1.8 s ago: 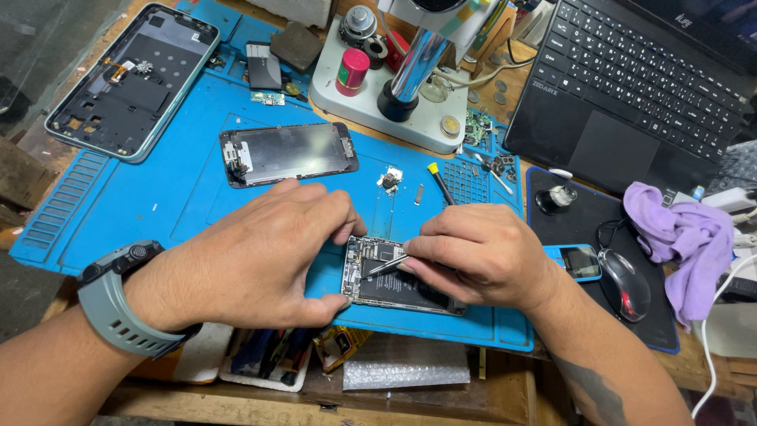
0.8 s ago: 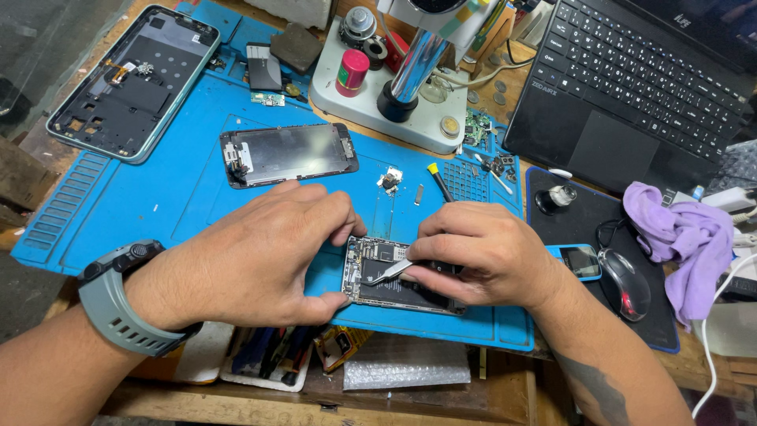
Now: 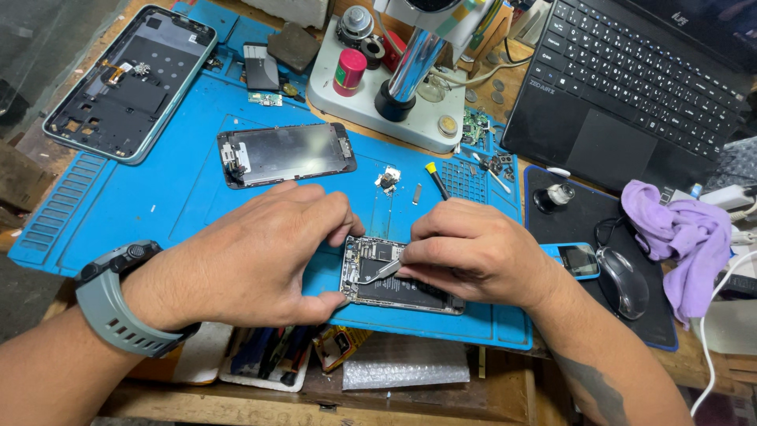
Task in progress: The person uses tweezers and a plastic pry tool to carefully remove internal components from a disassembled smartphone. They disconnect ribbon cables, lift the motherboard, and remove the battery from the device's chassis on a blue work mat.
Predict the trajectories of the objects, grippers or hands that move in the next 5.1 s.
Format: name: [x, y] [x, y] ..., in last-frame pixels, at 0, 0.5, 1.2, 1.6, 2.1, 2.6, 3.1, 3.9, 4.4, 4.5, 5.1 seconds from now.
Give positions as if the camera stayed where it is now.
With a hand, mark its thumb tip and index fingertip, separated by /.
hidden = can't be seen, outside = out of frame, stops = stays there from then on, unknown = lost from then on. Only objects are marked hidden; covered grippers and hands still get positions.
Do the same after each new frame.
curved metal tweezers: [396, 265] [392, 260] [390, 263] [434, 197] [444, 182] [406, 260] [398, 264] [394, 262] [392, 261] [392, 261] [392, 269]
left hand: [337, 302]/[331, 245] [337, 303]/[333, 247] [337, 305]/[336, 245] [336, 302]/[329, 247] [341, 307]/[331, 246] [341, 307]/[348, 240] stops
right hand: [404, 275]/[409, 259] [402, 267]/[406, 250] [399, 271]/[404, 256] [436, 202]/[443, 192] [441, 190]/[453, 180] [413, 266]/[419, 245] [405, 274]/[412, 252] [401, 270]/[408, 251] [399, 269]/[403, 252] [398, 269]/[402, 253] [404, 277]/[406, 256]

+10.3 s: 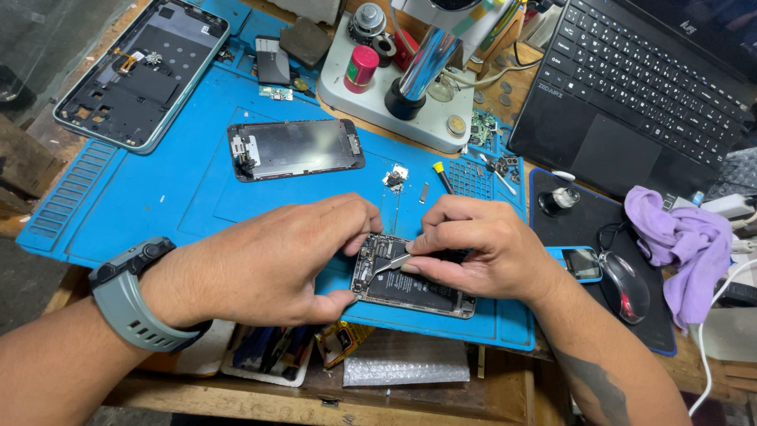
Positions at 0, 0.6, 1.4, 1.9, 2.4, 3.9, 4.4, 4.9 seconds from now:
curved metal tweezers: [402, 260] [401, 257] [392, 310] [393, 322] [392, 325] [400, 255] stops
right hand: [411, 271]/[417, 250] [409, 268]/[414, 246] [395, 323]/[365, 280] [398, 315]/[378, 280] [395, 330]/[365, 290] [414, 260]/[411, 241] stops

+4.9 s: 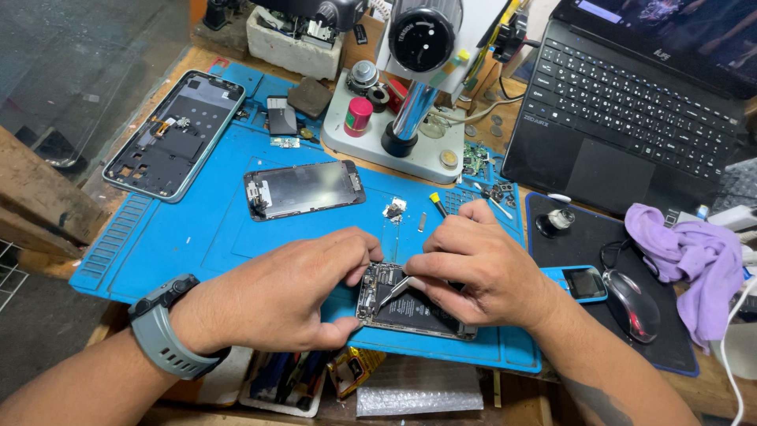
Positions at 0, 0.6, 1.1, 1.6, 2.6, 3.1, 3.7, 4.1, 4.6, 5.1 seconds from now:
curved metal tweezers: [403, 284] [410, 275] [501, 187] [477, 213] [483, 228] stops
black screwdriver with yellow cap: [444, 213] [444, 213] [444, 213] [444, 213] [421, 295] [403, 294] [398, 300] [394, 300] [387, 304] [387, 304]
left hand: [352, 325]/[371, 270] [353, 330]/[375, 266] [354, 322]/[357, 274] stops
right hand: [416, 289]/[409, 273] [424, 285]/[417, 264] [514, 194]/[514, 183] [479, 224]/[491, 207] [414, 313]/[429, 277] [398, 313]/[417, 273] [393, 317]/[409, 283] [385, 315]/[402, 281] [381, 318]/[392, 298] [385, 328]/[396, 294]

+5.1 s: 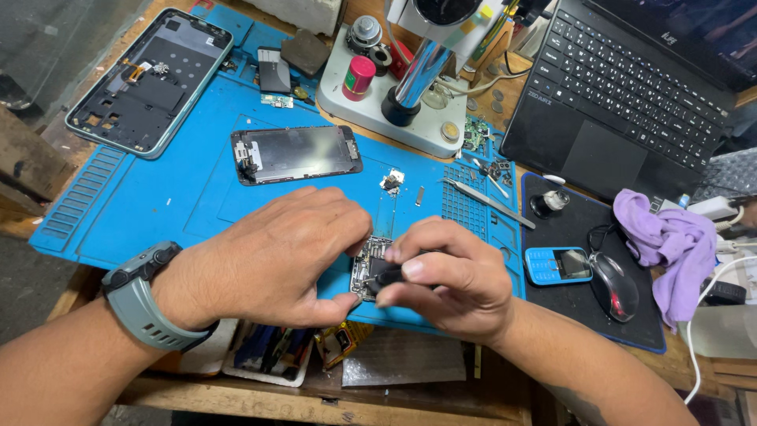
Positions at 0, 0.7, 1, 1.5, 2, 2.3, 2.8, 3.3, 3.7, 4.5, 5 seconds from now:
black screwdriver with yellow cap: [390, 276] [391, 276] [391, 277] [391, 266] [391, 266] [388, 271] [413, 265] [411, 271] [397, 276] [380, 282] [385, 276]
left hand: [351, 302]/[353, 245] [351, 302]/[354, 244] [351, 303]/[353, 246] [344, 307]/[358, 256] [358, 301]/[373, 264] [360, 296]/[364, 275] [351, 303]/[369, 267] [351, 259]/[347, 241] [348, 265]/[341, 247] [350, 265]/[341, 246] [351, 268]/[347, 246]
right hand: [386, 300]/[405, 265] [386, 299]/[405, 261] [380, 300]/[401, 260] [394, 285]/[412, 251] [397, 279]/[413, 242] [389, 291]/[406, 262] [414, 282]/[443, 238] [407, 285]/[441, 243] [391, 290]/[411, 258] [379, 299]/[389, 275] [391, 287]/[398, 257]

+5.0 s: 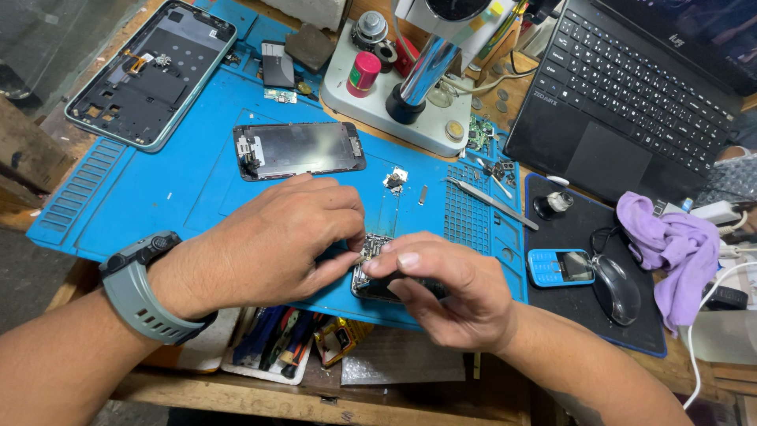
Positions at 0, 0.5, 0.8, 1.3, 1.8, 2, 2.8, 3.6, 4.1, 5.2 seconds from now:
curved metal tweezers: [493, 204] [493, 204] [493, 204] [499, 192] [493, 175] [491, 178] [406, 260] [398, 262] [392, 262] [401, 253]
black screwdriver with yellow cap: [388, 276] [485, 192] [503, 209] [438, 207] stops
left hand: [354, 267]/[350, 245] [358, 244]/[357, 231] [400, 201]/[400, 191] [396, 285]/[388, 221] [364, 306]/[380, 240] [365, 304]/[382, 237] [363, 302]/[376, 233] stops
right hand: [394, 288]/[403, 258] [488, 206]/[557, 156] [502, 186]/[503, 143] [474, 193]/[474, 167] [475, 184]/[482, 171] [473, 188]/[477, 169] [411, 270]/[414, 250] [405, 273]/[408, 253] [398, 273]/[399, 252] [407, 260]/[416, 246]

